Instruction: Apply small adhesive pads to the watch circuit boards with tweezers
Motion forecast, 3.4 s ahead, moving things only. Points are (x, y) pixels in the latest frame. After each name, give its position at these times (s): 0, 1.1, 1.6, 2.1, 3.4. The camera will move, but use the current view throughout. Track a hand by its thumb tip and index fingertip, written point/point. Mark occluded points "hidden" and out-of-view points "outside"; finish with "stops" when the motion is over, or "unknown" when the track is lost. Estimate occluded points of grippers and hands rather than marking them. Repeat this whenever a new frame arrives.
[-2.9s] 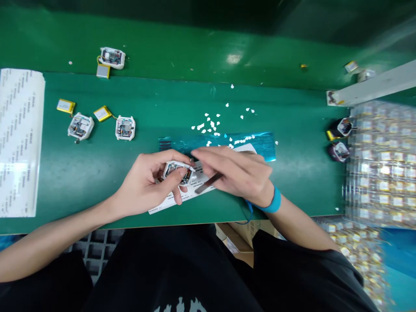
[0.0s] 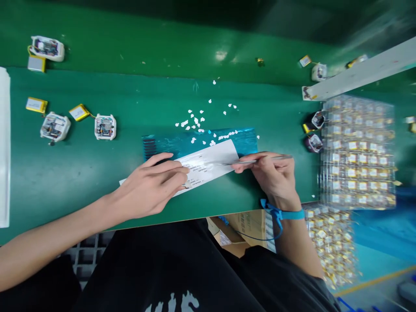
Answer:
white watch case with circuit board and battery: hidden (170, 167) (171, 167) (146, 140) (109, 95)
metal tweezers: (259, 160) (214, 151) (218, 154) (243, 127) (212, 151)
left hand: (182, 182)/(184, 183) (177, 182)/(186, 156) (173, 177)/(188, 155) (147, 139)/(158, 127) (116, 105)/(121, 113)
right hand: (260, 160)/(241, 162) (203, 146)/(189, 161) (204, 148)/(189, 157) (225, 126)/(205, 126) (200, 148)/(189, 140)

